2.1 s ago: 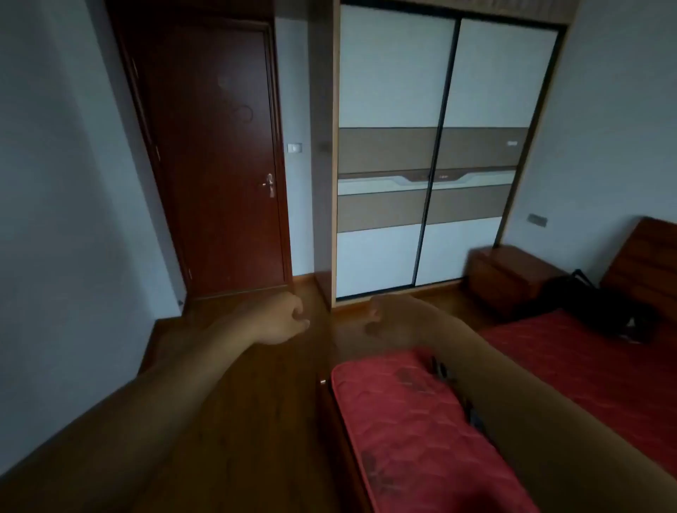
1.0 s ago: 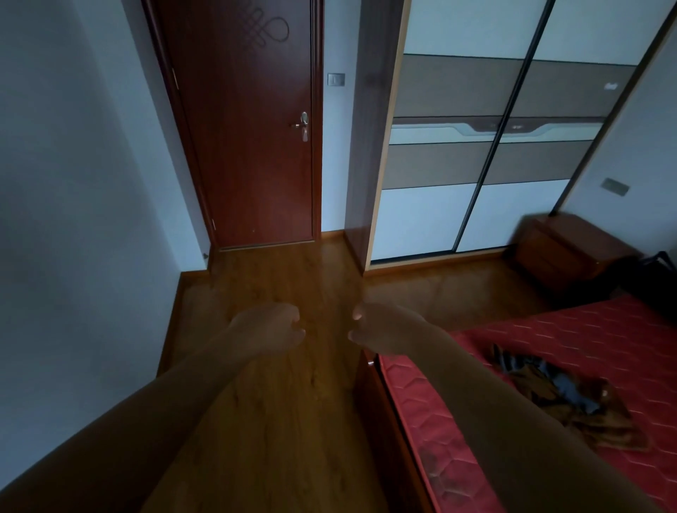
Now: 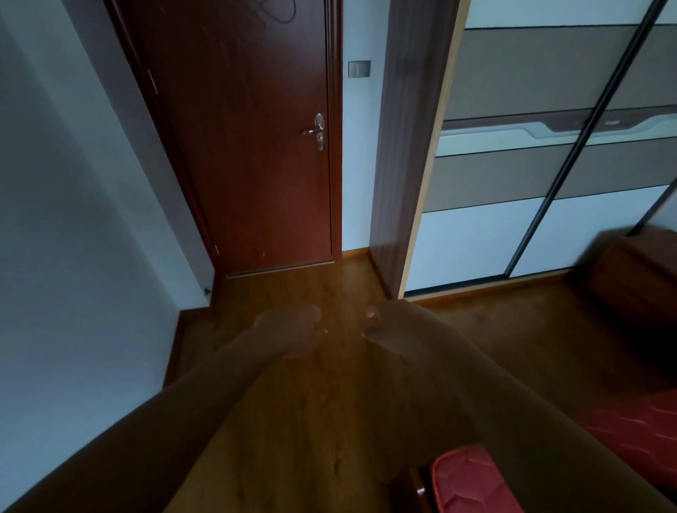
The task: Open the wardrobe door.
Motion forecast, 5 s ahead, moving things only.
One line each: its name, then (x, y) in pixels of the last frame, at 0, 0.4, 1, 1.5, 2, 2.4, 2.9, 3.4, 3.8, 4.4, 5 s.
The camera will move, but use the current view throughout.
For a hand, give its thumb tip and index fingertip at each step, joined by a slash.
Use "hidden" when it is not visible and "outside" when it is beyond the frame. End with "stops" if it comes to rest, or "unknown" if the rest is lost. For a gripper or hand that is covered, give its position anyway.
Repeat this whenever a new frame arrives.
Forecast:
white and grey sliding wardrobe door: (531, 74) (531, 74) (531, 74) (531, 74) (531, 74) (531, 74) (531, 74) (506, 68) (508, 70) (543, 65) (579, 65)
left hand: (327, 329)/(318, 317) (364, 247)/(358, 248) (441, 203)/(439, 202) (512, 183)/(506, 183) (512, 166)/(503, 166) (501, 154)/(493, 158) (473, 145)/(458, 144) (449, 144)/(430, 137) (448, 143)/(428, 137) (478, 140)/(469, 134) (525, 133)/(514, 131)
right hand: (362, 329)/(365, 313) (394, 256)/(398, 250) (464, 216)/(474, 216) (546, 188)/(551, 189) (541, 165)/(541, 165) (526, 149)/(523, 148) (494, 143)/(486, 143) (480, 129)/(469, 117) (483, 130)/(472, 120) (506, 138)/(497, 128) (542, 133)/(539, 132)

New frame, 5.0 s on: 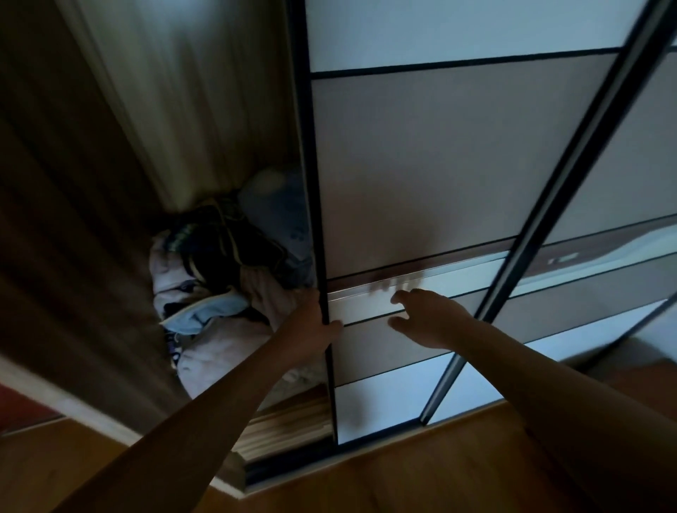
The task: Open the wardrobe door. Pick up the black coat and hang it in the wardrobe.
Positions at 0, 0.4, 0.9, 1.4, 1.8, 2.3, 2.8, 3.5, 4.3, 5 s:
white and grey sliding wardrobe door: (450, 167) (485, 162) (525, 152) (533, 151) (535, 150) (535, 150) (535, 150) hidden hidden hidden
left hand: (343, 322)/(332, 300) (409, 306)/(398, 282) (481, 289)/(465, 260) (484, 291)/(478, 259) (415, 308)/(395, 286) (345, 320)/(326, 300) (234, 419)/(220, 403) unknown
right hand: (388, 316)/(392, 295) (455, 297)/(458, 282) (516, 285)/(515, 284) (516, 287)/(515, 285) (446, 289)/(444, 281) (384, 301)/(377, 289) (282, 388)/(282, 373) outside unknown

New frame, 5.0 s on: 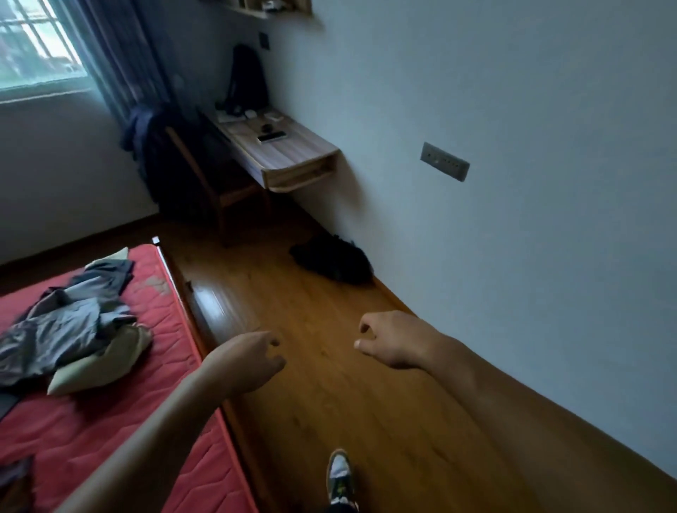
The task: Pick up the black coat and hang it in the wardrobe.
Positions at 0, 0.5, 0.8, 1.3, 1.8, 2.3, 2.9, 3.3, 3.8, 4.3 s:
black coat: (156, 157) (156, 157) (156, 157) (156, 157) (156, 157) (156, 157) (156, 157) (171, 158) (164, 147) (150, 150)
left hand: (284, 357)/(280, 340) (246, 225)/(242, 222) (235, 183)/(230, 183) (225, 144)/(220, 148) (176, 124)/(172, 129) (151, 109)/(149, 113) (158, 102)/(154, 102) (166, 117)/(165, 117) (124, 71)/(123, 74) (67, 57)/(73, 62)
right hand: (354, 340)/(358, 324) (288, 212)/(293, 211) (269, 179)/(273, 179) (247, 138)/(249, 141) (191, 119)/(194, 122) (170, 107)/(174, 110) (176, 107)/(176, 105) (173, 118)/(176, 119) (129, 67)/(135, 71) (111, 76)/(112, 74)

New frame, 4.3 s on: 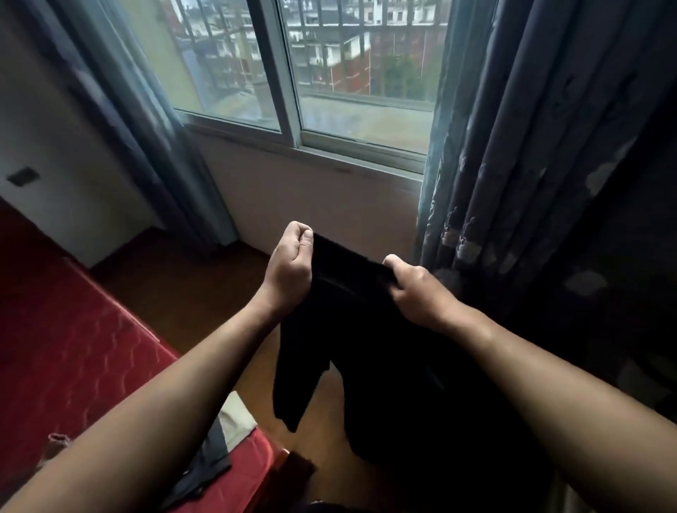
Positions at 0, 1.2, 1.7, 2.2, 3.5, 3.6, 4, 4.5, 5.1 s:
black coat: (386, 360) (70, 503) outside hidden hidden hidden hidden hidden hidden
left hand: (307, 231)/(310, 245) outside unknown
right hand: (383, 281)/(390, 278) outside outside unknown

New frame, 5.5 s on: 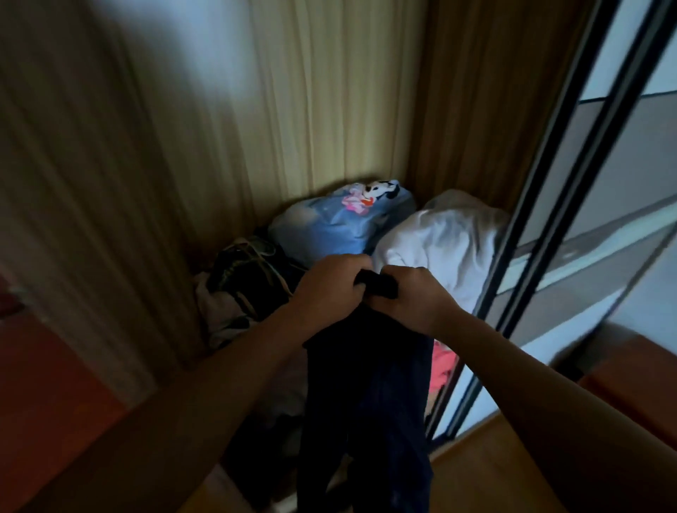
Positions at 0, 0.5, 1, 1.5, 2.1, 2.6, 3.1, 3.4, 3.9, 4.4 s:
black coat: (367, 402) (360, 336) (332, 346) (368, 321) (373, 299) (350, 314) (386, 276) (388, 285) (391, 282) (380, 264)
left hand: (360, 281)/(364, 284) (326, 219)/(337, 216) (277, 222)/(293, 219) (317, 275)/(300, 215) (301, 167)/(316, 153) (300, 151)/(319, 143) (278, 160)/(298, 132) (288, 155)/(301, 126) (308, 191)/(314, 179) (249, 189)/(264, 148)
right hand: (366, 298)/(390, 294) (368, 360)/(370, 348) (353, 326)/(345, 310) (358, 205)/(350, 212) (387, 212)/(366, 166) (343, 250)/(350, 258) (385, 151)/(391, 130) (402, 203)/(380, 162) (419, 203)/(404, 180) (429, 160)/(402, 143)

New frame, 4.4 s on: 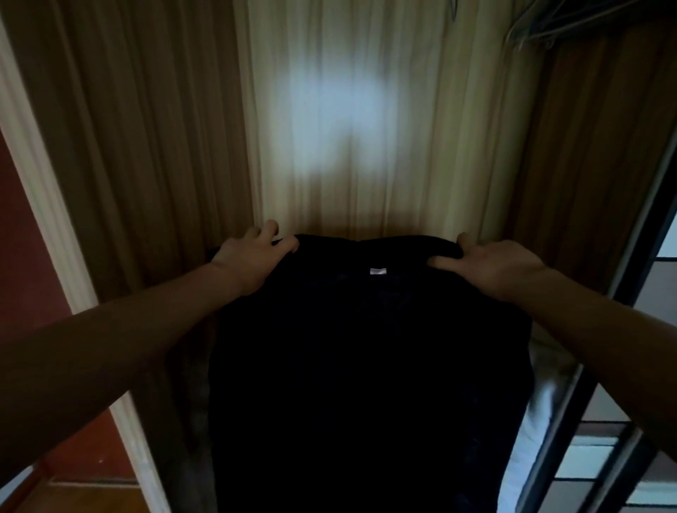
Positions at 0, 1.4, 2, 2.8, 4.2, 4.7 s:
black coat: (365, 376) (358, 209) (336, 171) (345, 338) hidden hidden
blue wire hanger: (454, 8) (454, 8) (454, 8) (454, 8) (454, 8) outside
left hand: (270, 273)/(291, 244) (254, 105)/(261, 71) (252, 73)/(257, 58) (275, 293)/(278, 294) (390, 50)/(391, 52) (370, 27)/(374, 31)
right hand: (448, 284)/(426, 262) (452, 118)/(434, 83) (427, 83)/(420, 54) (389, 309)/(384, 286) (428, 16)/outside outside

